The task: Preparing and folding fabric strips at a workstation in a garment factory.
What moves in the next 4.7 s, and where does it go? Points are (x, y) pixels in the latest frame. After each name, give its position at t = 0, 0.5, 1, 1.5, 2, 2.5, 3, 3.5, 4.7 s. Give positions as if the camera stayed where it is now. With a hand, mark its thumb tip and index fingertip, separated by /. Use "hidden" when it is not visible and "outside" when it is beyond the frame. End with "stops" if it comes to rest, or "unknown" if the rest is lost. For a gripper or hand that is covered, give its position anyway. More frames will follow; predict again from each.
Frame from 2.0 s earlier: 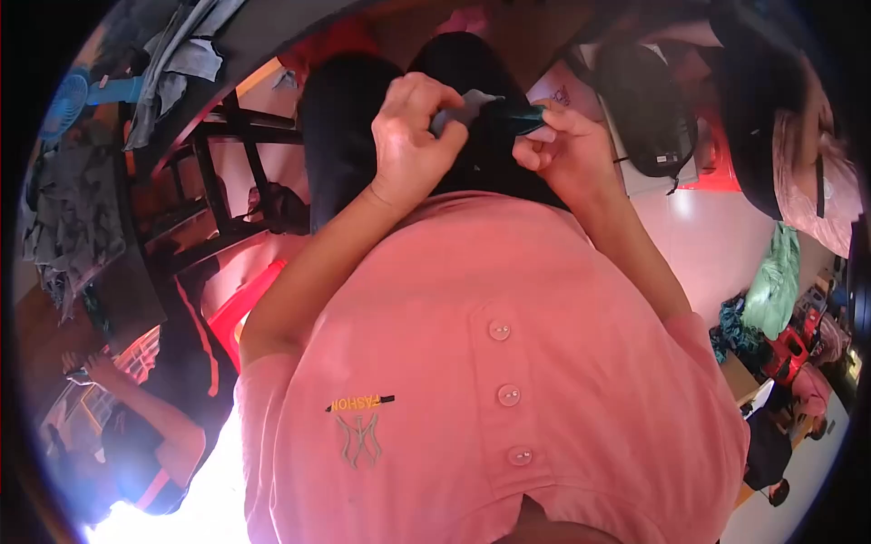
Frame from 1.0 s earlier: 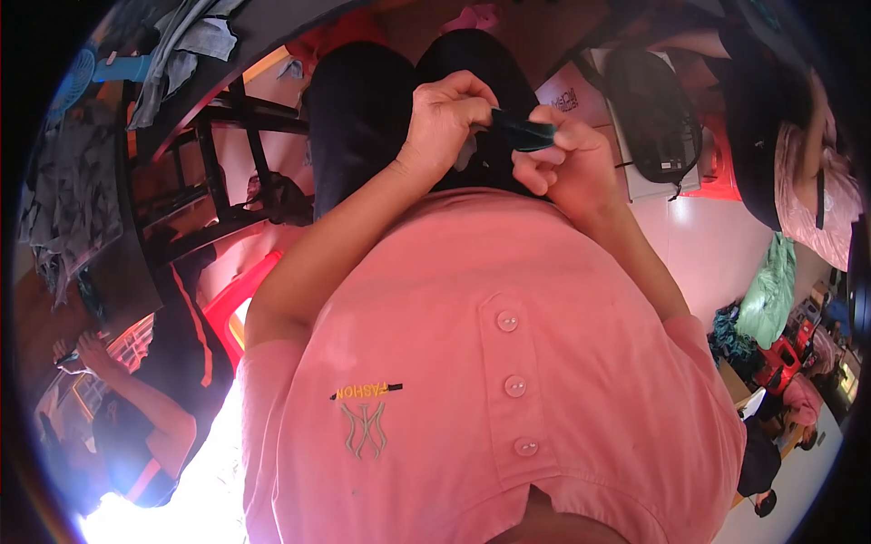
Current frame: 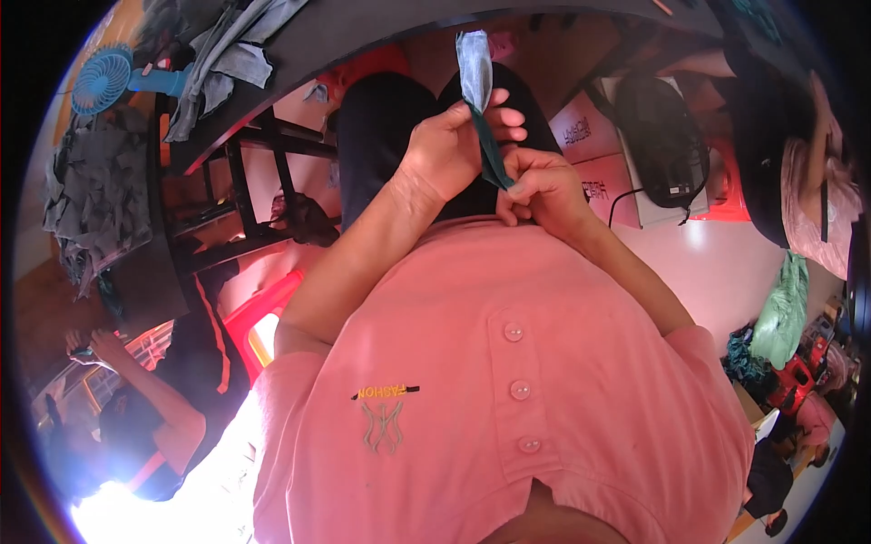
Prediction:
teal velvet fabric strip with grey backing: (480, 116) (470, 98) (488, 121) (484, 118) (494, 134) (493, 145) (491, 139) (492, 149) (498, 152)
left hand: (470, 103)/(505, 99) (455, 114)/(451, 106) (474, 126)/(475, 123) (469, 129)/(477, 108) (479, 143)/(498, 127) (488, 152)/(509, 136) (483, 147)/(499, 132) (482, 156)/(496, 144) (491, 158)/(506, 141)
right hand: (518, 191)/(518, 186) (496, 154)/(506, 142) (496, 144)/(498, 140) (506, 127)/(514, 123) (513, 142)/(516, 140) (503, 164)/(509, 159) (503, 151)/(508, 147) (511, 163)/(514, 162) (519, 140)/(521, 136)

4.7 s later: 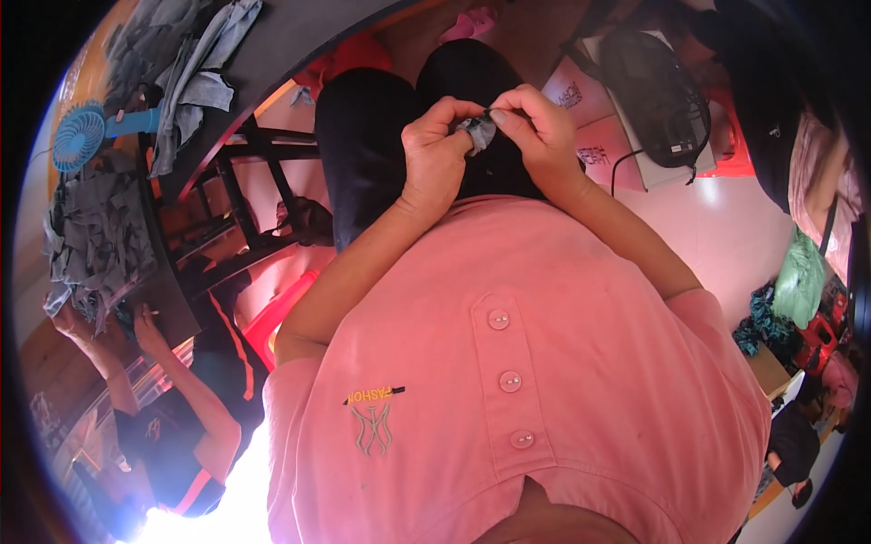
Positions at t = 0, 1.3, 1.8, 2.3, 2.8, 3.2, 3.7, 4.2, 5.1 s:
teal velvet fabric strip with grey backing: (478, 131) (462, 99) (484, 120) (514, 142) (483, 136) (442, 195) (495, 188) (486, 163) (491, 104)
left hand: (472, 137)/(485, 118) (464, 98)/(466, 86) (486, 132)/(488, 134) (507, 141)/(522, 155) (438, 153)/(500, 240) (393, 184)/(484, 264) (446, 156)/(506, 253) (498, 194)/(487, 216) (487, 176)/(480, 148)
right hand: (496, 115)/(499, 111) (475, 109)/(472, 93) (502, 115)/(491, 103) (479, 96)/(486, 89) (451, 110)/(454, 94) (487, 199)/(489, 179) (523, 172)/(521, 164) (558, 184)/(560, 173) (501, 69)/(498, 85)

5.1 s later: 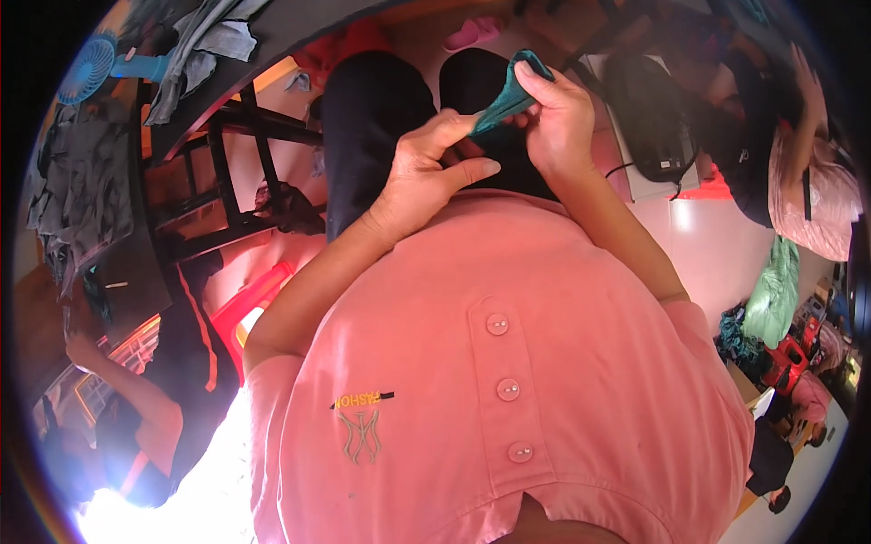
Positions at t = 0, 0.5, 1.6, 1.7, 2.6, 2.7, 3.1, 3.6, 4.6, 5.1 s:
teal velvet fabric strip with grey backing: (509, 97) (502, 113) (501, 128) (504, 130) (508, 138) (511, 147) (516, 105) (555, 87) outside outside
left hand: (496, 164)/(492, 137) (462, 140)/(457, 97) (454, 139)/(456, 120) (453, 138)/(456, 119) (478, 111)/(489, 108) (473, 111)/(488, 105) (514, 110)/(520, 89) (488, 133)/(505, 129) (544, 28)/(588, 4) unknown
right hand: (523, 67)/(517, 81) (557, 63)/(552, 74) (545, 111)/(549, 126) (547, 114)/(552, 129) (513, 112)/(520, 104) (514, 106)/(521, 101) (542, 73)/(550, 66) (624, 39)/(619, 26) outside unknown

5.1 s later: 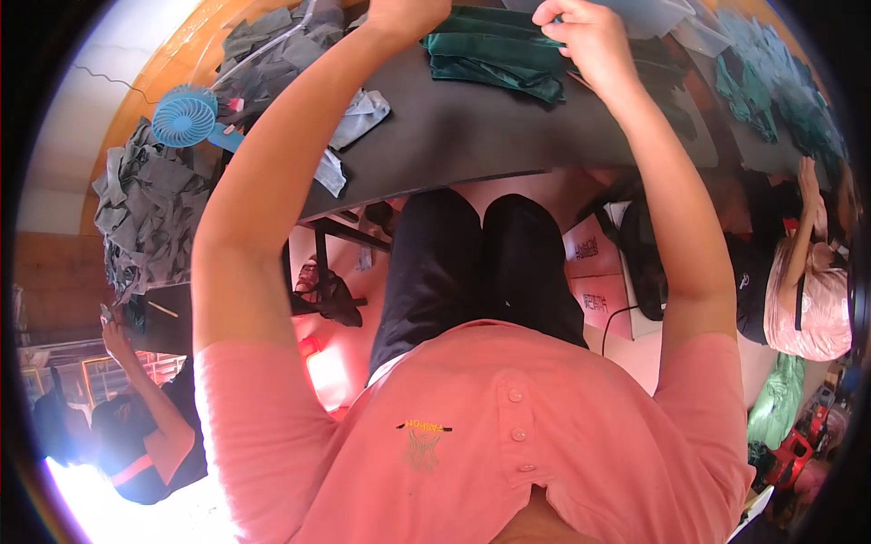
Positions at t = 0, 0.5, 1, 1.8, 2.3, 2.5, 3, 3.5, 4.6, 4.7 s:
teal velvet fabric strip with grey backing: (493, 26) (489, 47) (489, 47) (489, 47) hidden hidden hidden hidden hidden hidden
grey-blue fabric strip with teal edges: hidden hidden hidden (294, 121) (474, 204) (518, 228) (521, 253) stops
left hand: (437, 8)/(439, 10) (395, 72)/(398, 61) (263, 129)/(259, 128) (291, 94)/(300, 80) (443, 192)/(446, 177) (501, 264)/(490, 242) (521, 247)/(519, 241) (516, 251)/(514, 236) (516, 264)/(517, 263) (517, 262)/(517, 265)
right hand: (551, 28)/(546, 26) (555, 49)/(560, 43) (450, 154)/(457, 152) (454, 160)/(457, 158) (495, 171)/(488, 175) (519, 218)/(515, 218) (535, 252)/(533, 243) (520, 264)/(518, 249) (533, 258)/(537, 243) (533, 258)/(536, 242)

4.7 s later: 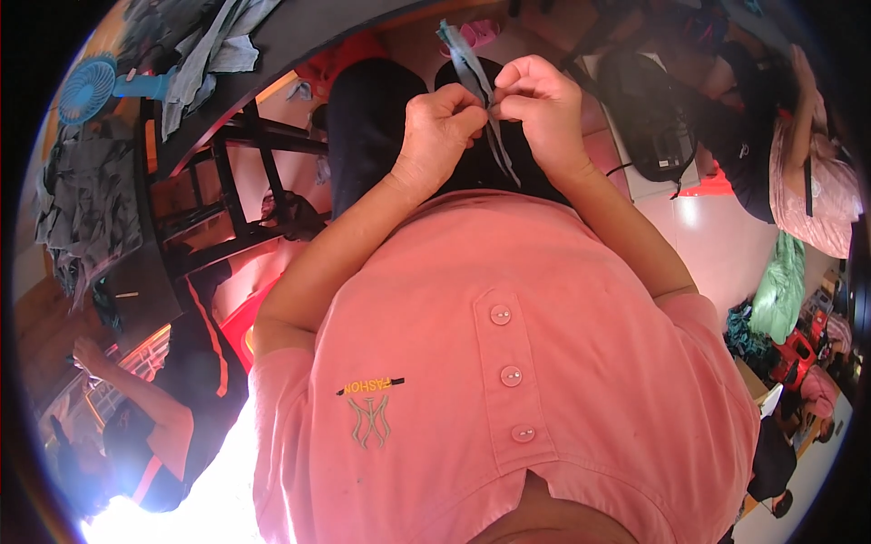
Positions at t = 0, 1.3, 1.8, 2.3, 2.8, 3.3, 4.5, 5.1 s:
grey-blue fabric strip with teal edges: (487, 105) (492, 112) (508, 114) (506, 107) (504, 74) (515, 87) (488, 97) (486, 109)
left hand: (481, 112)/(483, 115) (484, 111)/(484, 111) (498, 112)/(501, 118) (505, 112)/(489, 113) (498, 88)/(507, 84) (508, 103)/(509, 103) (469, 101)/(490, 83) (474, 116)/(489, 88)
right hand: (501, 104)/(500, 85) (499, 113)/(511, 90) (517, 113)/(522, 90) (520, 108)/(533, 87) (519, 86)/(535, 64) (529, 100)/(539, 80) (488, 124)/(496, 123) (498, 109)/(504, 105)

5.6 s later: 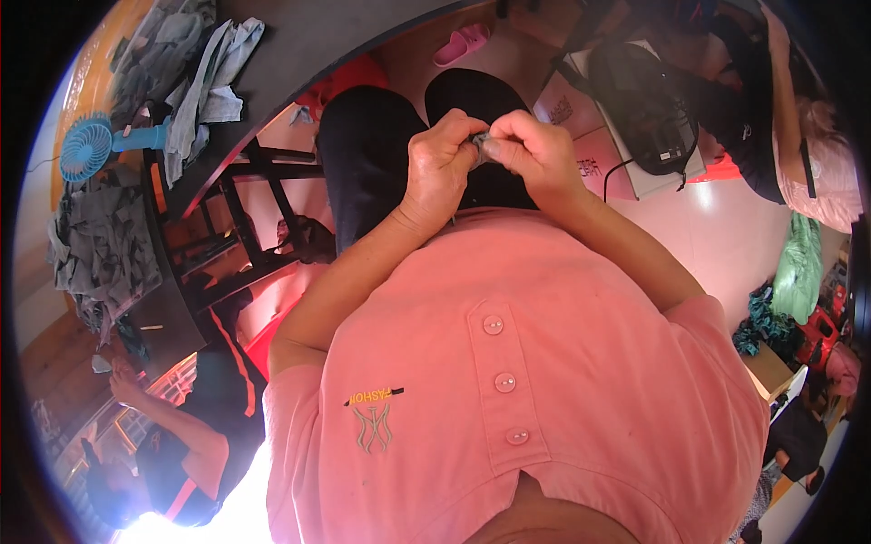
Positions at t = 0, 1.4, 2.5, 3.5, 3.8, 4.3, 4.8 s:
grey-blue fabric strip with teal edges: (480, 146) (477, 154) (482, 158) (461, 143) (459, 126) (480, 139) (488, 149)
left hand: (470, 149)/(486, 133) (476, 159)/(495, 146) (481, 151)/(491, 138) (457, 142)/(468, 126) (452, 125)/(458, 111) (473, 137)/(471, 133) (481, 148)/(475, 157)
right hand: (487, 152)/(496, 144) (487, 165)/(498, 158) (506, 139)/(503, 144) (482, 135)/(489, 129) (470, 134)/(464, 110) (488, 125)/(483, 107) (495, 123)/(492, 113)

